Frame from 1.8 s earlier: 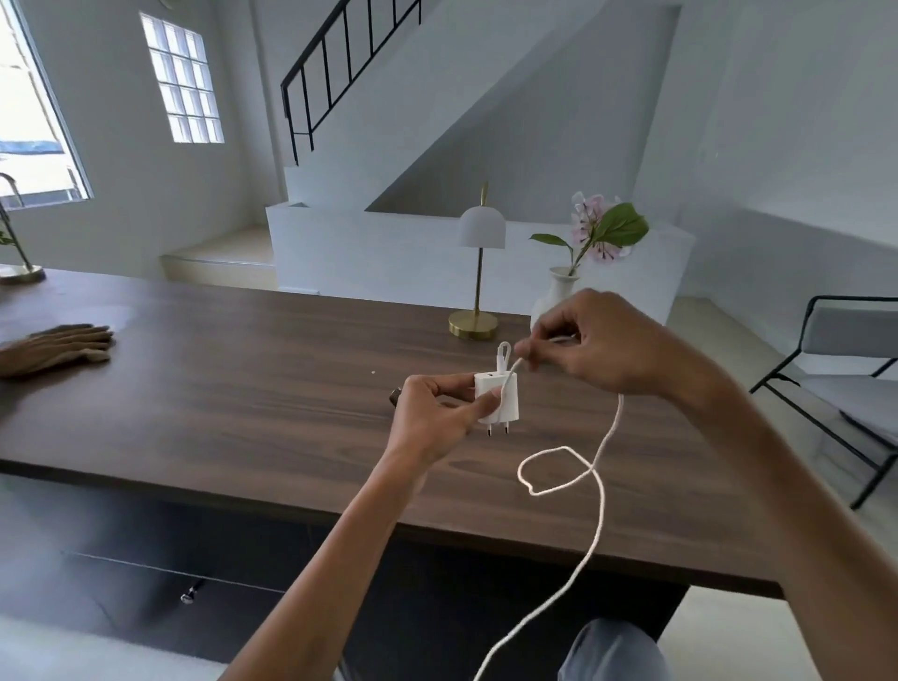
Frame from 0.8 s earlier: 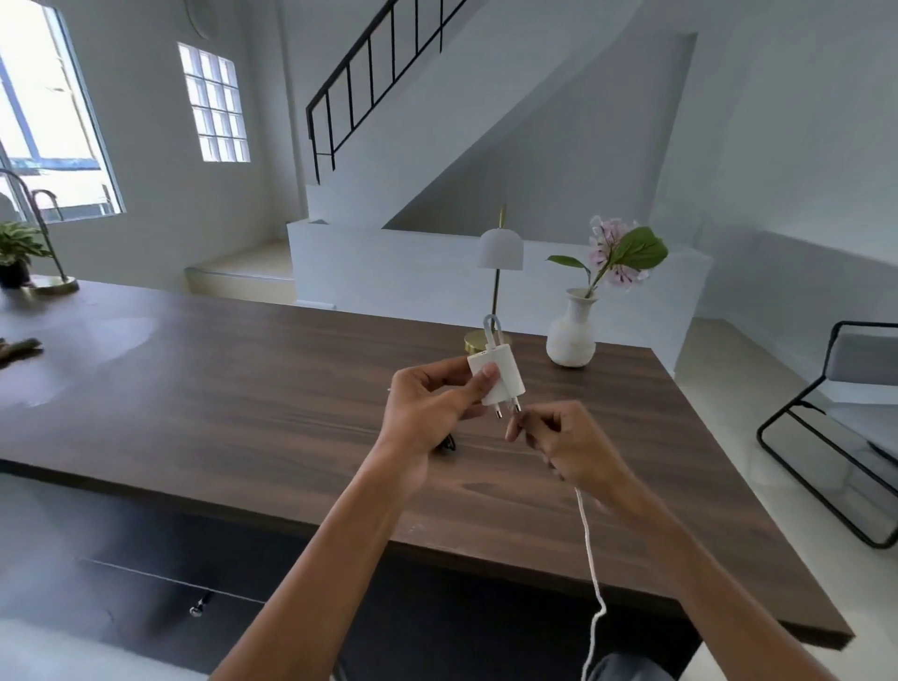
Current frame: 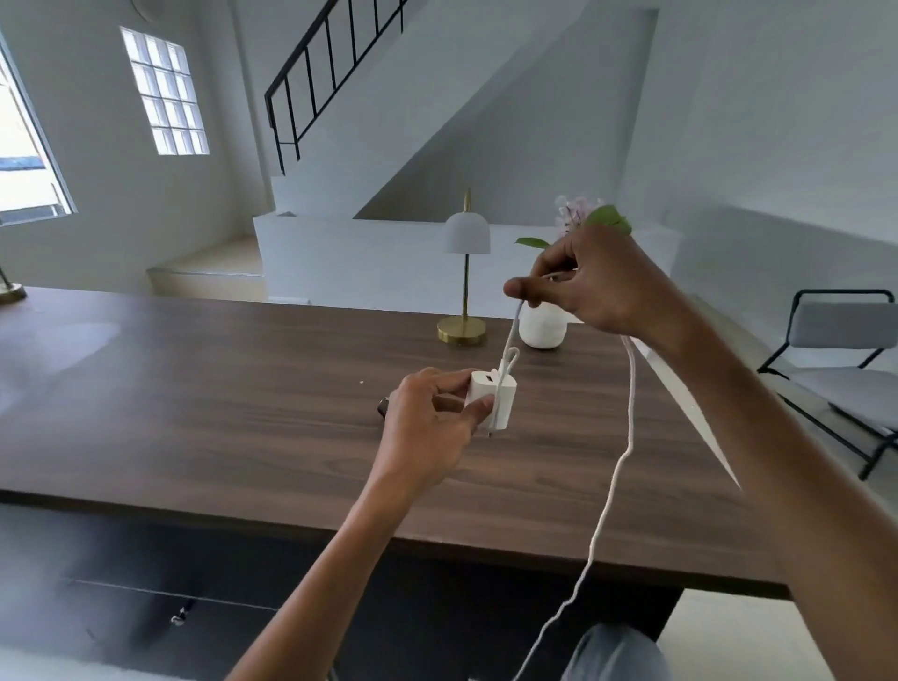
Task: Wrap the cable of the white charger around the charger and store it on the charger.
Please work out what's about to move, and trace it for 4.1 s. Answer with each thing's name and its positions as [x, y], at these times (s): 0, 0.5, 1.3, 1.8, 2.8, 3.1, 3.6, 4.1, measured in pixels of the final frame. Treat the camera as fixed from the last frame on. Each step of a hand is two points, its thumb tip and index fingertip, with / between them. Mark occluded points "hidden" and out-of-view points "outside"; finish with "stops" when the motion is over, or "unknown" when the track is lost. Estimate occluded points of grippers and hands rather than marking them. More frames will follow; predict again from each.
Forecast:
white charger with cable: [494, 399] [470, 373] [484, 420] [504, 423] [441, 385] [465, 414] [495, 402] [447, 369]
left hand: [491, 400]/[490, 374] [460, 370]/[464, 353] [486, 414]/[480, 394] [492, 423]/[497, 401] [439, 382]/[429, 368] [467, 414]/[461, 389] [484, 404]/[491, 379] [444, 368]/[439, 352]
right hand: [499, 288]/[530, 307] [479, 390]/[477, 434] [484, 355]/[516, 351] [468, 349]/[477, 359] [483, 464]/[478, 507] [497, 338]/[521, 374] [493, 337]/[498, 371] [476, 435]/[466, 464]

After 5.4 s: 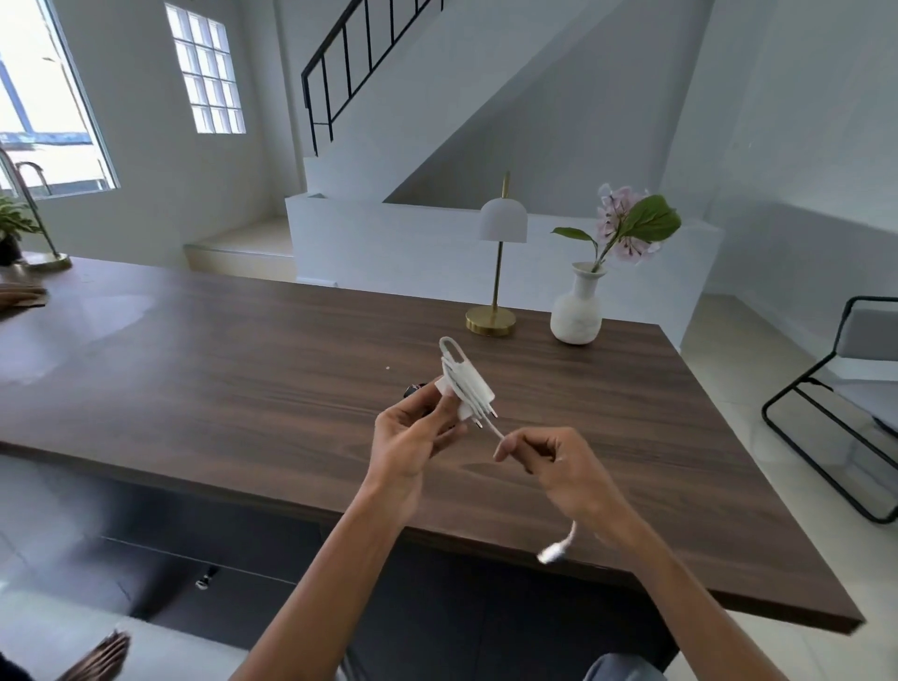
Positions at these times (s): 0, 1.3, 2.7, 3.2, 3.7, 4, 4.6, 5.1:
white charger with cable: [467, 388] [513, 456] [508, 455] [506, 456] stops
left hand: [458, 393]/[465, 378] [496, 474]/[510, 444] [514, 452]/[514, 441] [505, 465]/[491, 437] [505, 465]/[505, 440] stops
right hand: [504, 443]/[492, 459] [561, 473]/[551, 475] [558, 458]/[557, 467] [540, 450]/[537, 456] [526, 461]/[522, 462] [523, 459]/[520, 460] [524, 456]/[518, 454] [522, 456]/[515, 450]

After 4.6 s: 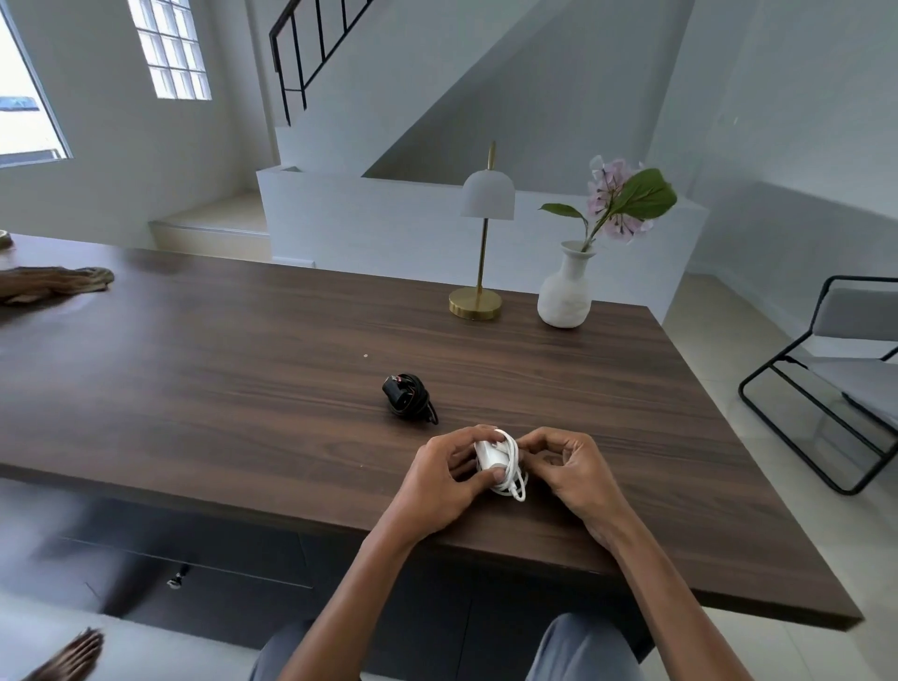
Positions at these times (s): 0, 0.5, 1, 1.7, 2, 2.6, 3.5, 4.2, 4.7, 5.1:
white charger with cable: [500, 462] [494, 460] [484, 451] [492, 454] [494, 455] [492, 451] [487, 448] stops
left hand: [501, 471]/[503, 435] [497, 468]/[496, 435] [488, 459]/[484, 434] [493, 468]/[488, 439] [494, 467]/[492, 441] [493, 460]/[490, 438] [491, 458]/[488, 436] [495, 459]/[484, 446] [480, 450]/[476, 450] [476, 447]/[473, 444]
right hand: [512, 453]/[506, 451] [510, 453]/[503, 447] [508, 459]/[504, 456] [514, 451]/[504, 448] [515, 449]/[502, 444] [515, 447]/[506, 441] [512, 450]/[505, 447] [500, 447]/[500, 447] [497, 447]/[503, 451] [496, 439]/[502, 443]

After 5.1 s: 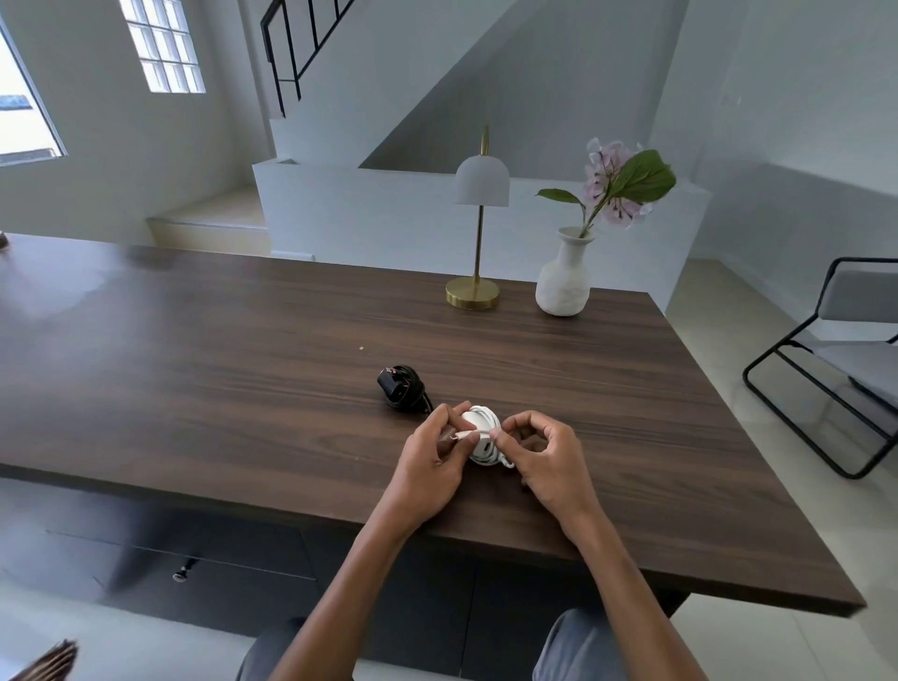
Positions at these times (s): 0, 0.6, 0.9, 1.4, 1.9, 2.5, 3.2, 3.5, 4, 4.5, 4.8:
white charger with cable: [484, 435] [481, 422] [481, 414] [476, 402] [471, 392] [470, 363] [370, 381] [354, 400] [337, 395] stops
left hand: [472, 438]/[469, 435] [461, 447]/[477, 407] [454, 443]/[463, 406] [422, 434]/[377, 385] [407, 396]/[368, 357] [430, 368]/[406, 339] [298, 410]/[276, 352] [284, 418]/[273, 367] [262, 411]/[253, 376] [181, 467]/[190, 428] [53, 577]/[76, 517]
right hand: [492, 430]/[498, 434] [485, 433]/[498, 417] [480, 428]/[498, 416] [471, 423]/[500, 392] [454, 406]/[488, 359] [456, 379]/[486, 344] [354, 398]/[394, 366] [334, 417]/[388, 388] [319, 415]/[382, 394] [275, 472]/[339, 446] [163, 570]/[219, 504]

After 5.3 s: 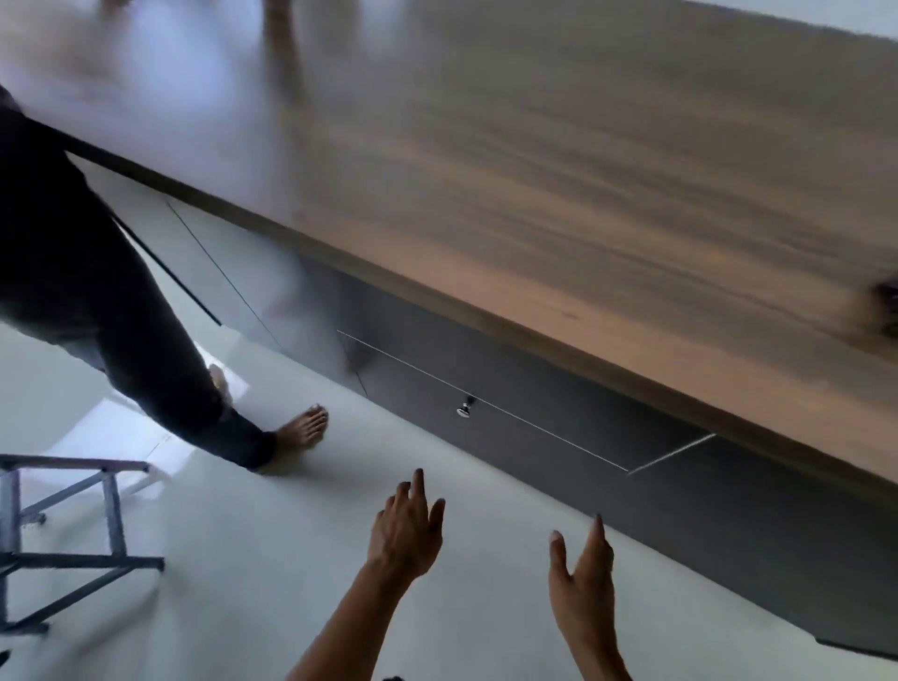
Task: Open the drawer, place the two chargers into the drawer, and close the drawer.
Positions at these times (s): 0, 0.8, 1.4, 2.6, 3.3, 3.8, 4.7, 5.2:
black charger with cable: [887, 305] [887, 305] [887, 305] [887, 305] outside outside [634, 399] [418, 534]
dark drawer with white interior: [466, 411] [466, 405] [419, 483] [376, 533] stops
left hand: [440, 496]/[416, 466] [464, 407]/[462, 404] [411, 476]/[417, 482] [829, 592]/[801, 455] outside outside [669, 453]/[650, 347] [423, 566]/[407, 503]
right hand: [560, 536]/[598, 515] [616, 461]/[588, 462] [565, 538]/[552, 545] outside outside outside [846, 517]/outside [534, 656]/[583, 614]

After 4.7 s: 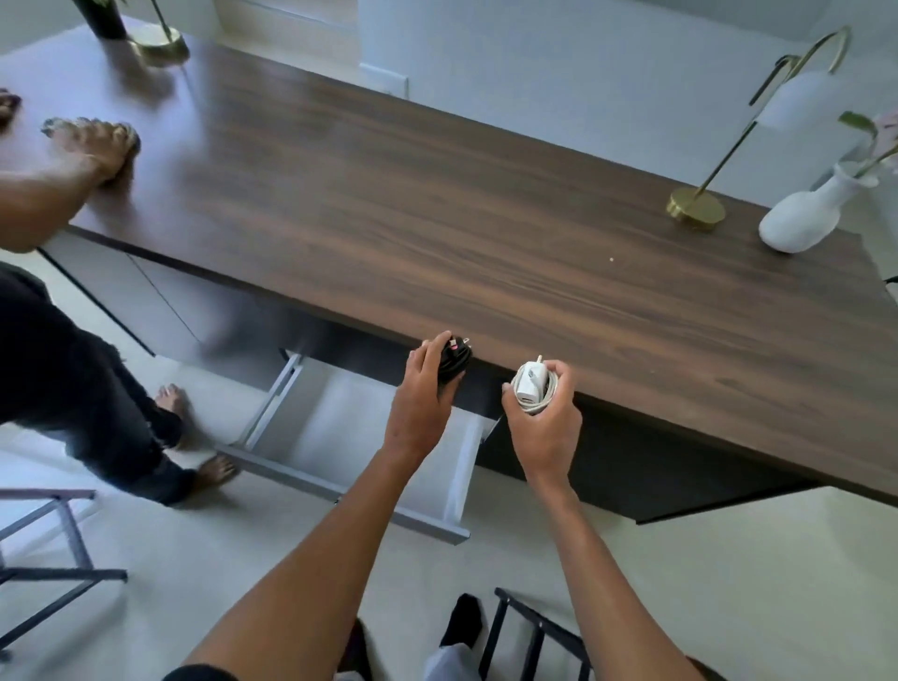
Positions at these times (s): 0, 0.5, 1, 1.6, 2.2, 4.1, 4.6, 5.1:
white charger with cable: [532, 385] [419, 480] [403, 458] [401, 461] [389, 444] [389, 444] [389, 444] hidden
black charger with cable: [453, 359] [355, 451] [353, 456] [363, 454] [390, 468] [383, 456] hidden hidden
dark drawer with white interior: [333, 491] [333, 491] [333, 491] [333, 491] [333, 491] [346, 467] [382, 402] [389, 399]
left hand: [458, 375]/[448, 335] [365, 460]/[353, 433] [361, 462]/[352, 447] [368, 457]/[361, 450] [390, 475]/[383, 465] [345, 468]/[363, 474] [409, 395]/[425, 408] [430, 431]/[417, 421]
right hand: [506, 385]/[541, 368] [425, 495]/[448, 472] [421, 482]/[429, 461] [425, 490]/[433, 470] [429, 493]/[428, 482] unknown

